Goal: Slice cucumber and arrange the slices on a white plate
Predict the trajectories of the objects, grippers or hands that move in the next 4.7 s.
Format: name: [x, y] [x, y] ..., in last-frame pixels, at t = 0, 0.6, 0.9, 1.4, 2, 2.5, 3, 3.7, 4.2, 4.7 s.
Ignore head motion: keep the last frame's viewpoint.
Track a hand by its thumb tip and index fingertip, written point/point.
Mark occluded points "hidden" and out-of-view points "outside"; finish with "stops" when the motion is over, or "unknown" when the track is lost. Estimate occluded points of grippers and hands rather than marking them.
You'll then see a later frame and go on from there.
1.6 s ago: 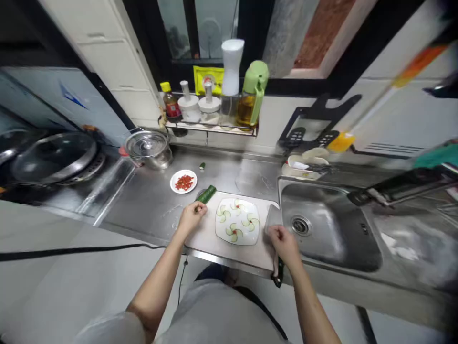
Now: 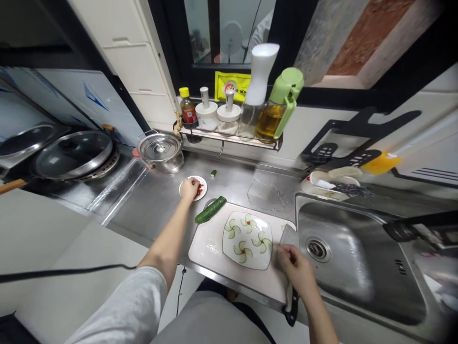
small red chili piece: hidden [235, 231] [237, 249] [238, 250] [234, 230] stops
left hand: [198, 182]/[199, 183] [236, 231]/[235, 230] [236, 248]/[235, 249] [236, 250]/[236, 250] [225, 227]/[226, 226] [228, 226]/[228, 225] [230, 227]/[230, 226] [228, 225]/[228, 224] [229, 227]/[229, 226] [226, 224]/[228, 224]
right hand: [280, 249]/[279, 251] [248, 240]/[246, 241] [238, 250]/[239, 253] [241, 250]/[240, 253] [237, 231]/[236, 233] [236, 228]/[234, 230] stops

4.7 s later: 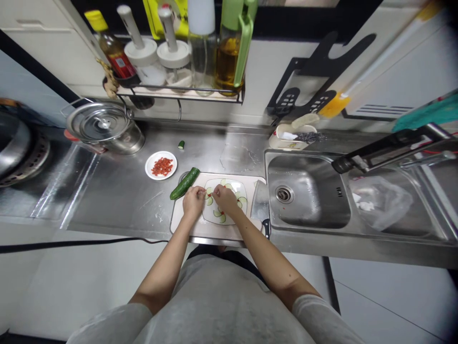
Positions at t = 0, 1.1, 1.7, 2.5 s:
white plate with cucumber pinwheels: [225, 202] [225, 204] [227, 220] [232, 219]
small red chili piece: [211, 195] [210, 196] [208, 210] [211, 205]
left hand: [203, 193]/[205, 192] [204, 213]/[204, 204] [202, 232]/[200, 220] [207, 229]/[202, 215]
right hand: [215, 192]/[214, 194] [246, 218]/[244, 214] [250, 235]/[252, 233] [255, 231]/[258, 229]

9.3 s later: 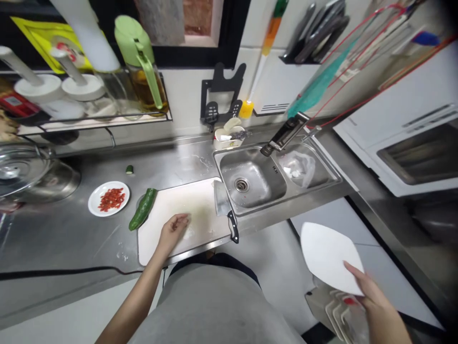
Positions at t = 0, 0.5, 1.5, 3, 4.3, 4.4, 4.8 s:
empty white square plate: [331, 258] [215, 174] hidden [188, 168] stops
long green cucumber: [143, 208] [143, 208] [143, 208] [143, 208] [145, 206] [147, 206] [166, 216]
black-handled cleaver: [227, 209] [227, 209] [227, 209] [227, 209] [234, 219] stops
left hand: [188, 219]/[188, 216] [179, 225]/[179, 222] [174, 231]/[174, 228] [178, 213]/[180, 211] [154, 203]/[148, 194] [155, 204]/[149, 194] [171, 218]/[170, 205]
right hand: [340, 259]/[341, 252] [225, 173]/[227, 168] unknown

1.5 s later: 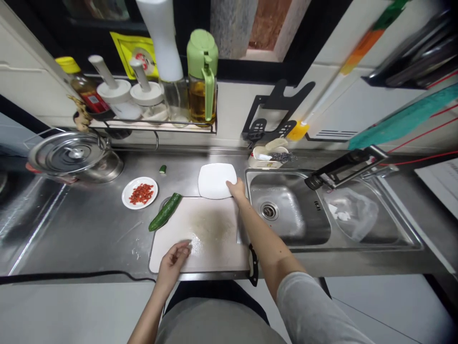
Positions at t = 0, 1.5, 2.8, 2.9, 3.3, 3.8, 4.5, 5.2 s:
long green cucumber: [165, 212] [165, 212] [167, 211] [168, 211] [183, 228] [194, 238] [194, 238] [202, 240]
black-handled cleaver: [249, 248] [249, 248] [258, 261] [259, 260] [256, 259] [251, 250] [236, 241] [231, 238]
left hand: [188, 249]/[188, 244] [197, 232]/[199, 228] [175, 210]/[172, 198] [176, 211]/[173, 199] [187, 232]/[190, 217] [206, 243]/[206, 231] [204, 239]/[207, 227] [206, 243]/[211, 233]

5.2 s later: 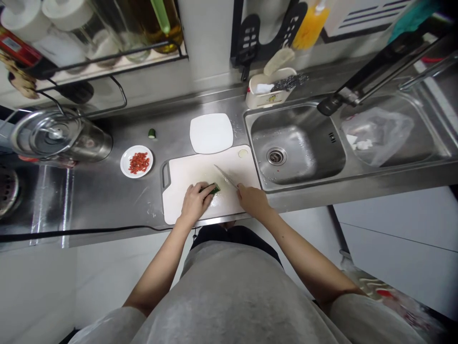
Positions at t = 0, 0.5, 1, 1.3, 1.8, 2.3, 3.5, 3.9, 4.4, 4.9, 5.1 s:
black-handled cleaver: [233, 184] [227, 186] [224, 189] [222, 191] [221, 191] [220, 190] [222, 189] [221, 187] [222, 188] [229, 183] [232, 182]
left hand: [211, 194]/[215, 185] [212, 193]/[215, 185] [212, 193]/[213, 185] [212, 193]/[213, 187] [212, 193]/[213, 188] [212, 193]/[213, 189] [212, 192]/[214, 187] [212, 193]/[214, 186] [212, 192]/[215, 185] [206, 188]/[206, 179] [205, 177]/[203, 167]
right hand: [239, 191]/[240, 189] [235, 195]/[235, 191] [231, 200]/[230, 196] [233, 201]/[230, 199] [234, 203]/[229, 200] [232, 201]/[229, 199] [231, 197]/[226, 197] [232, 196]/[226, 196] [231, 196]/[226, 195] [236, 193]/[235, 184] [238, 194]/[236, 178]

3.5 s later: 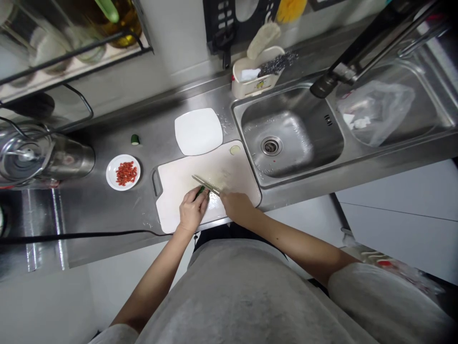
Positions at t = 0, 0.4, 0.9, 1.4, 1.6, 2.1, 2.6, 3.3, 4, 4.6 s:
long green cucumber: [198, 194] [198, 193] [199, 193] [199, 195] [197, 204] [197, 204] [197, 204] [198, 198] [200, 194] [200, 194]
black-handled cleaver: [216, 191] [215, 189] [216, 190] [223, 184] [226, 183] [230, 188] [241, 184] [235, 187] [221, 191] [220, 191]
thin round cucumber slice: hidden hidden hidden [212, 177] [211, 176] [197, 173] [185, 171] stops
left hand: [206, 197]/[208, 190] [206, 197]/[208, 189] [206, 196]/[208, 188] [199, 194]/[197, 184] [195, 184]/[191, 173] [202, 179]/[203, 178] [181, 170]/[184, 166] [199, 189]/[202, 184] [204, 194]/[207, 188] [204, 193]/[207, 188]
right hand: [226, 199]/[222, 199] [227, 199]/[222, 198] [226, 198]/[221, 197] [231, 195]/[230, 185] [233, 196]/[229, 179] [235, 198]/[228, 182] [250, 195]/[247, 182] [242, 196]/[241, 190] [230, 204]/[228, 200] [229, 205]/[228, 201]

